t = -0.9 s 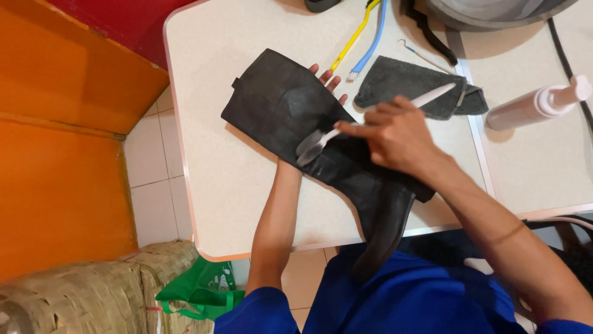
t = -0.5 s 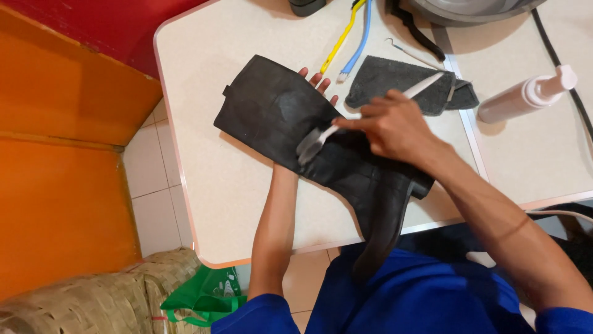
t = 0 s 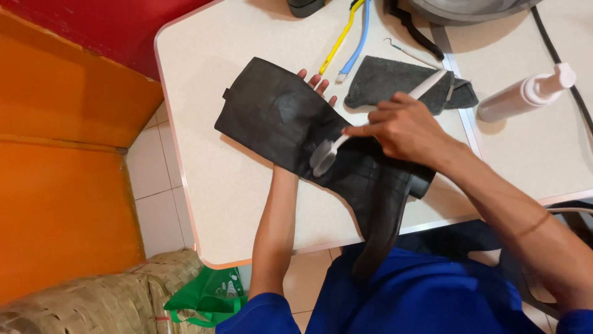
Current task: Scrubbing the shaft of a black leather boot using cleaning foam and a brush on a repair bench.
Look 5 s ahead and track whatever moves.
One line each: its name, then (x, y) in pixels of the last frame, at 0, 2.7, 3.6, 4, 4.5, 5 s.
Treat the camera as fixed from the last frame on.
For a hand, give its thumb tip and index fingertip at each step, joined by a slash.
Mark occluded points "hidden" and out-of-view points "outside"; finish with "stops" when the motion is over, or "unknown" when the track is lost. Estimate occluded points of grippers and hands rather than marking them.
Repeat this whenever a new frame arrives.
white long-handled brush: (377, 117) hidden (370, 130) (380, 131) (391, 117) (394, 104)
right hand: (377, 124)/(348, 126) (504, 51)/(485, 5) (362, 138)/(338, 131) (369, 144)/(344, 137) (373, 134)/(351, 121) (374, 124)/(350, 111)

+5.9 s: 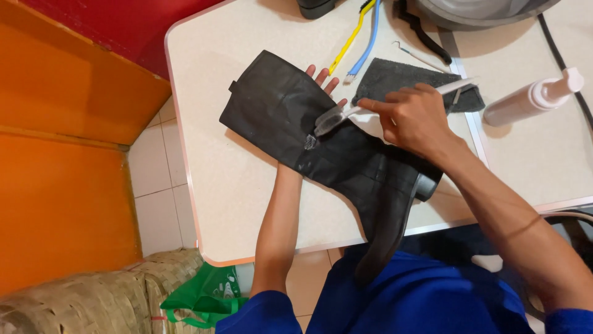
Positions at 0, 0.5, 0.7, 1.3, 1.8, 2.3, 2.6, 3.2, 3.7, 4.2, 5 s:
white long-handled brush: (397, 101) (368, 126) (386, 105) (395, 90) (368, 114) (381, 109) (371, 112) (382, 96) (351, 128) (381, 95) (378, 103)
right hand: (378, 118)/(356, 111) (364, 130)/(342, 131) (375, 117)/(353, 117) (389, 98)/(351, 106) (371, 115)/(332, 117) (380, 112)/(340, 114) (362, 121)/(334, 125) (367, 111)/(342, 112) (352, 133)/(323, 132) (367, 109)/(341, 108) (370, 112)/(344, 117)

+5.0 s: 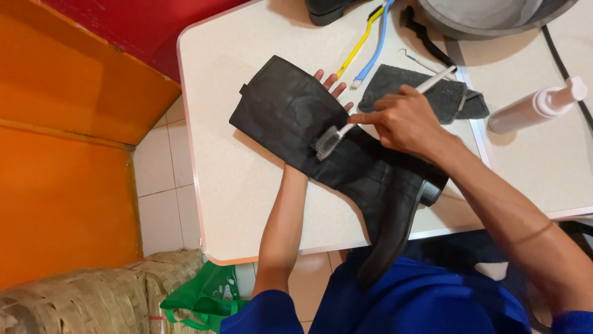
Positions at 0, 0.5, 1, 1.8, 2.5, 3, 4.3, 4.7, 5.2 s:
white long-handled brush: (385, 107) (376, 106) (380, 114) (412, 88) (409, 88) (387, 111) (396, 109) (403, 105) (393, 103)
right hand: (378, 116)/(351, 120) (366, 116)/(343, 119) (376, 122)/(354, 127) (390, 109)/(366, 110) (388, 102)/(358, 101) (376, 116)/(354, 117) (383, 121)/(352, 120) (386, 116)/(352, 118) (382, 113)/(352, 115)

